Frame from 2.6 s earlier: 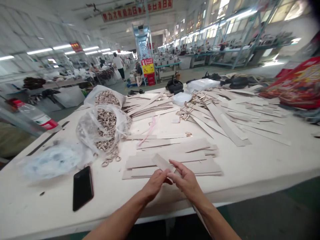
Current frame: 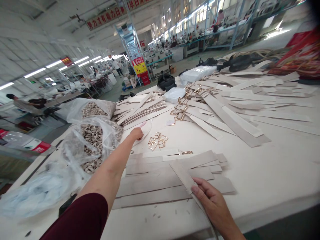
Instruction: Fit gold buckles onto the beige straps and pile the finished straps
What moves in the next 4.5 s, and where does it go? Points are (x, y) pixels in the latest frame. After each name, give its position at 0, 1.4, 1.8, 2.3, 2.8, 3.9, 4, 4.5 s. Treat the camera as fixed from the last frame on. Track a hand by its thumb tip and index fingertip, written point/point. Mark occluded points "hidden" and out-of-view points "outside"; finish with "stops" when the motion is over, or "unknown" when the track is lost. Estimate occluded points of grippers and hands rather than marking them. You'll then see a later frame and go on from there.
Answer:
beige strap: (199, 200) outside outside outside outside outside outside outside
gold buckle: hidden (146, 186) (157, 213) outside outside outside outside outside
left hand: (142, 136)/(143, 136) (143, 188)/(144, 187) (151, 215)/(152, 208) (161, 239)/(165, 225) (163, 235)/(163, 229) outside/(166, 239) outside outside
right hand: (193, 186)/(187, 179) (183, 211)/(182, 198) outside/(174, 223) (174, 234)/(174, 235) outside (169, 239)/outside outside outside

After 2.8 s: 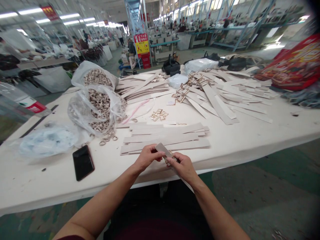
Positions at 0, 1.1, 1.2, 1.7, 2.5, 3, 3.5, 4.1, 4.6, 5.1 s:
beige strap: (180, 173) (184, 175) (184, 174) (171, 174) (169, 164) hidden hidden (166, 134) (172, 134) (171, 138)
gold buckle: (169, 161) (168, 161) (165, 162) (158, 158) (145, 152) hidden hidden (134, 147) (140, 150) (143, 150)
left hand: (165, 154)/(164, 154) (166, 157)/(167, 156) (164, 157)/(167, 158) (163, 161)/(164, 165) (148, 154)/(152, 156) (135, 145)/(137, 148) unknown
right hand: (168, 159)/(168, 163) (169, 156)/(172, 164) (168, 158)/(172, 167) (164, 166)/(166, 172) (152, 156)/(157, 163) (118, 139)/(119, 139) (110, 140)/(112, 142) (143, 146)/(145, 146) (146, 146)/(147, 146) (144, 146)/(149, 146)

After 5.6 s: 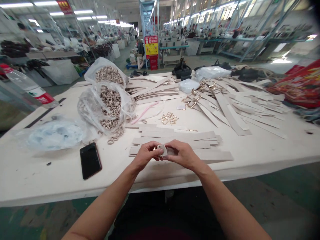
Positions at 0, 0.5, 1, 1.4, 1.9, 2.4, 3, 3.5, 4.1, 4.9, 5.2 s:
beige strap: (198, 155) (198, 221) (199, 237) (197, 239) (194, 237) (195, 230) (197, 231) (199, 232) (199, 235) (209, 223) (206, 214)
gold buckle: (160, 153) (160, 172) (159, 191) (159, 206) (157, 203) (163, 195) (165, 202) (165, 197) (168, 202) (163, 199) (166, 197)
small beige keeper loop: (166, 151) (170, 193) (170, 210) (170, 216) (167, 214) (173, 203) (173, 203) (175, 198) (174, 203) (169, 204) (170, 202)
left hand: (163, 152)/(163, 150) (166, 187)/(167, 185) (167, 203)/(169, 201) (165, 209)/(167, 209) (165, 210)/(164, 210) (171, 199)/(171, 198) (169, 206)/(176, 198) (169, 204)/(175, 192) (172, 211)/(177, 199) (171, 212)/(170, 203) (169, 206)/(172, 203)
right hand: (166, 158)/(164, 149) (170, 197)/(170, 188) (171, 208)/(172, 207) (171, 212)/(172, 209) (170, 215)/(168, 207) (172, 203)/(174, 206) (174, 201)/(177, 204) (174, 198)/(178, 204) (174, 202)/(177, 204) (172, 206)/(172, 208) (172, 207)/(172, 207)

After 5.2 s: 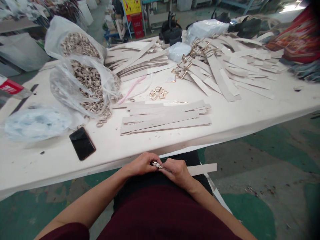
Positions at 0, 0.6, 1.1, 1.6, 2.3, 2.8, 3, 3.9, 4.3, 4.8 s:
beige strap: (190, 171) (190, 174) (192, 173) (195, 175) (182, 159) (239, 34) hidden hidden hidden hidden
gold buckle: (155, 164) (152, 167) (154, 161) (154, 162) (151, 143) (191, 34) hidden hidden hidden hidden
beige strap: hidden hidden hidden hidden hidden hidden (179, 110) (182, 162) (173, 163) (168, 143)
small beige keeper loop: (160, 167) (158, 169) (160, 164) (162, 163) (159, 149) hidden hidden hidden hidden hidden
left hand: (158, 170)/(161, 167) (157, 174)/(156, 171) (156, 161)/(155, 160) (160, 172)/(164, 155) (151, 154)/(155, 138) (144, 138)/(146, 131) (144, 138)/(146, 131) (156, 148)/(156, 149) (158, 152)/(157, 149) (115, 128)/(116, 126)
right hand: (162, 170)/(162, 170) (160, 172)/(161, 173) (163, 166)/(165, 168) (164, 164)/(167, 167) (183, 165)/(184, 166) (214, 32)/(214, 35) (163, 115)/(160, 111) (161, 154)/(163, 157) (159, 152)/(158, 158) (157, 138)/(155, 139)

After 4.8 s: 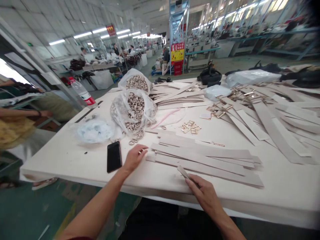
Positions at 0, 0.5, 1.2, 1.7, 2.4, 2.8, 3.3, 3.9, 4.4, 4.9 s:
beige strap: (200, 191) (198, 191) (196, 189) (197, 187) (200, 191) (220, 213) (199, 185) (218, 179) (213, 176) (220, 183)
gold buckle: hidden hidden hidden hidden hidden hidden hidden (187, 126) (187, 129) (186, 146)
small beige keeper loop: hidden hidden (141, 137) (153, 152) (172, 164) (178, 171) (180, 166) hidden hidden hidden
left hand: (147, 152)/(148, 150) (135, 140)/(135, 141) (140, 140)/(140, 139) (152, 151)/(152, 152) (171, 168)/(169, 168) (176, 173)/(174, 171) (180, 163)/(177, 158) (186, 126)/(185, 125) (185, 127)/(186, 127) (182, 145)/(182, 143)
right hand: (187, 180)/(184, 178) (186, 180)/(183, 176) (186, 180)/(183, 176) (187, 181)/(184, 177) (182, 173)/(179, 177) (181, 175)/(180, 177) (190, 180)/(189, 165) (213, 164)/(206, 161) (211, 166)/(203, 162) (215, 169)/(209, 163)

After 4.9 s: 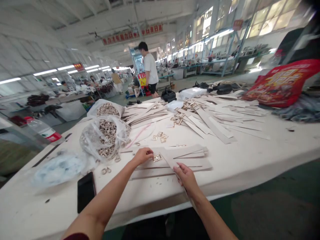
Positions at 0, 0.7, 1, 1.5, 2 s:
beige strap: (182, 180) (186, 186) (190, 194) (186, 195) (171, 189)
gold buckle: (157, 158) (159, 156) (163, 164) (171, 178) (163, 183)
left hand: (153, 158)/(154, 156) (156, 157)/(157, 156) (160, 163)/(162, 163) (166, 176)/(169, 175) (166, 177)/(168, 176)
right hand: (175, 169)/(174, 166) (178, 178)/(177, 172) (180, 184)/(178, 178) (172, 176)/(173, 182) (167, 180)/(171, 190)

